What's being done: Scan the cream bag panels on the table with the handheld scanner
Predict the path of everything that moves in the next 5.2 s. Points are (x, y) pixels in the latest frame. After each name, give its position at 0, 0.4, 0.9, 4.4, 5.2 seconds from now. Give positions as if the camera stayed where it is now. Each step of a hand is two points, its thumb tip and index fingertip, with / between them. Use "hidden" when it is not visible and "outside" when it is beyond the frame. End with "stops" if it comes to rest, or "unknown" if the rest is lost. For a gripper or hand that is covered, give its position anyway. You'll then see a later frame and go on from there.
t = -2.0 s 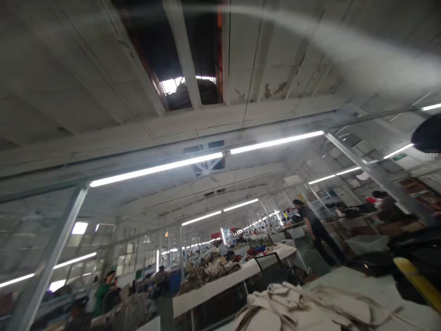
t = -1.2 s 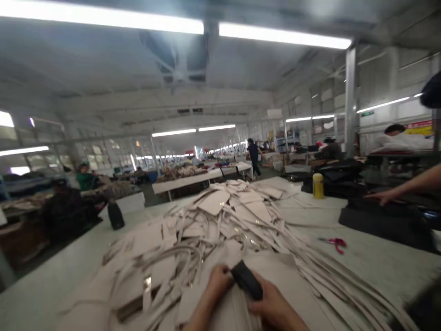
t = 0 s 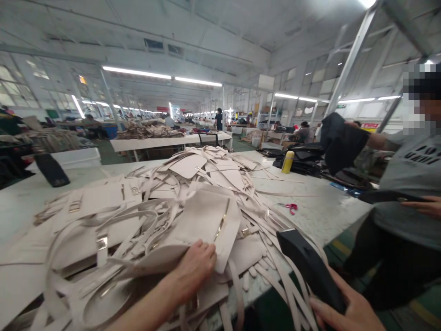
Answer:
black handheld scanner: (310, 268) (260, 283) (265, 245) (252, 258) (253, 282)
cream bag panel with straps: (200, 230) (205, 237) (205, 231) (122, 200) (122, 200)
cream bag panel with straps: hidden hidden hidden (183, 289) (193, 271)
left hand: (203, 216)/(203, 208) (198, 301)/(206, 293) (208, 280)/(215, 260) (189, 329)/(209, 279) (225, 320)/(221, 258)
right hand: (311, 297)/(311, 261) (270, 324)/(254, 269) (258, 253)/(258, 232) (252, 278)/(253, 247) (258, 304)/(249, 268)

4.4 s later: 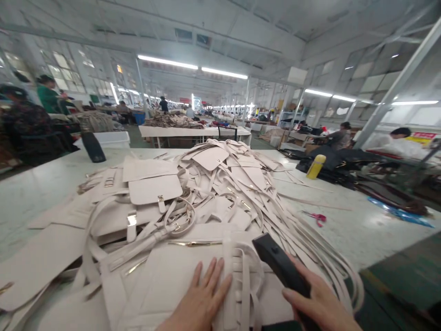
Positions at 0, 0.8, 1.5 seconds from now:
black handheld scanner: (283, 267) (286, 295) (290, 280)
cream bag panel with straps: (203, 280) (213, 264) (216, 269)
left hand: (208, 322)/(231, 276) (245, 323)/(242, 256) (215, 307)/(218, 266)
right hand: (284, 291)/(282, 254) (294, 323)/(279, 277) (289, 307)/(290, 268)

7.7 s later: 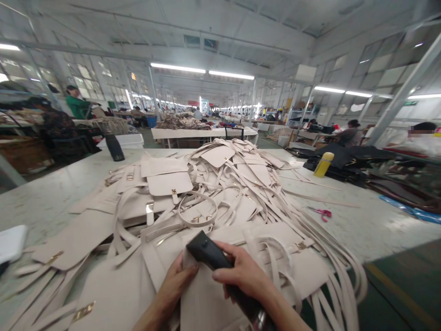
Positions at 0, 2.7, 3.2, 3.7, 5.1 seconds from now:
black handheld scanner: (219, 265) hidden hidden (406, 321) (311, 291)
cream bag panel with straps: (231, 280) hidden hidden (229, 216) (225, 237)

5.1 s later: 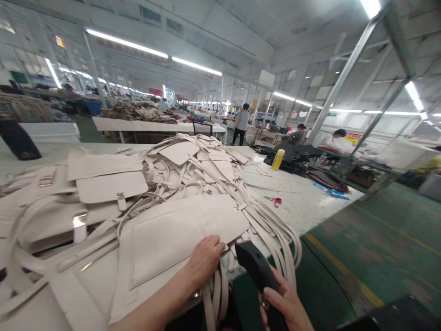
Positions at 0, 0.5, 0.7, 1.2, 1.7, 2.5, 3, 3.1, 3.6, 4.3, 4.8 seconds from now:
black handheld scanner: (260, 274) (256, 267) (242, 274) (199, 296) (130, 325) (138, 308) (172, 258) (176, 258) (157, 276) (139, 276) (151, 282)
cream bag panel with straps: (183, 241) (182, 246) (181, 244) (187, 244) (186, 245) (182, 249) (182, 247) (181, 253) (181, 261) (178, 262) (179, 265)
left hand: (219, 251)/(225, 252) (216, 255)/(220, 259) (215, 254)/(219, 258) (133, 275)/(150, 264) (111, 294)/(134, 269) (102, 294)/(117, 256) (127, 251)/(125, 236) (131, 257)/(125, 241) (128, 269)/(127, 245) (123, 283)/(130, 250) (124, 278)/(132, 256)
right hand: (264, 286)/(260, 261) (260, 278)/(250, 260) unknown

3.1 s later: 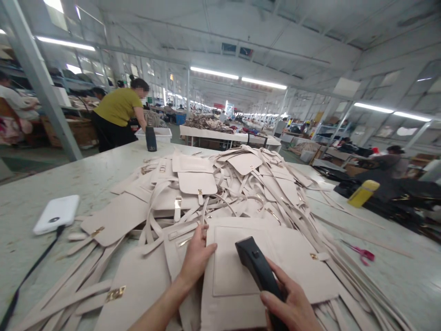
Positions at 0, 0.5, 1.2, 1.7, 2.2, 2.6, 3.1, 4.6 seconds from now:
black handheld scanner: (260, 270) (248, 281) (231, 271) (238, 282) (241, 263) (289, 285) (302, 269) (296, 242)
cream bag panel with straps: (256, 265) (261, 276) (257, 275) (258, 278) (261, 280) (257, 279) (262, 269) (268, 269)
left hand: (216, 247)/(210, 230) (219, 259)/(213, 235) (215, 269)/(215, 240) (216, 265)/(216, 246) (219, 270)/(219, 253) (216, 237)/(213, 225) (259, 234)/(256, 223) (273, 233)/(275, 229)
right hand: (262, 292)/(260, 259) (255, 316)/(243, 269) (232, 283)/(228, 251) (246, 314)/(237, 265) (243, 284)/(244, 247) (292, 302)/(288, 274) (307, 280)/(297, 258) (294, 238)/(289, 225)

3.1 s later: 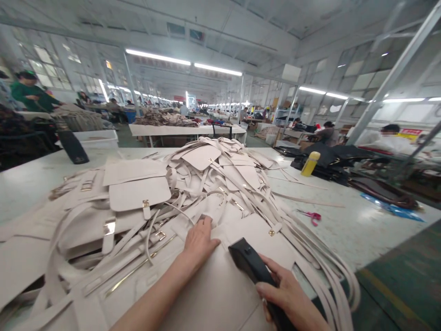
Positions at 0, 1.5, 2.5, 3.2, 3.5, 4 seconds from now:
black handheld scanner: (255, 270) (248, 240) hidden (259, 255) (253, 268) (242, 255)
cream bag panel with straps: (220, 280) (223, 281) (225, 299) (226, 304) (219, 304) (216, 300)
left hand: (216, 240)/(213, 228) (227, 235)/(231, 230) (216, 249)/(221, 252) (218, 247)/(222, 248) (219, 242)/(226, 237) (222, 243)/(226, 237)
right hand: (257, 286)/(252, 257) (244, 238)/(242, 222) unknown

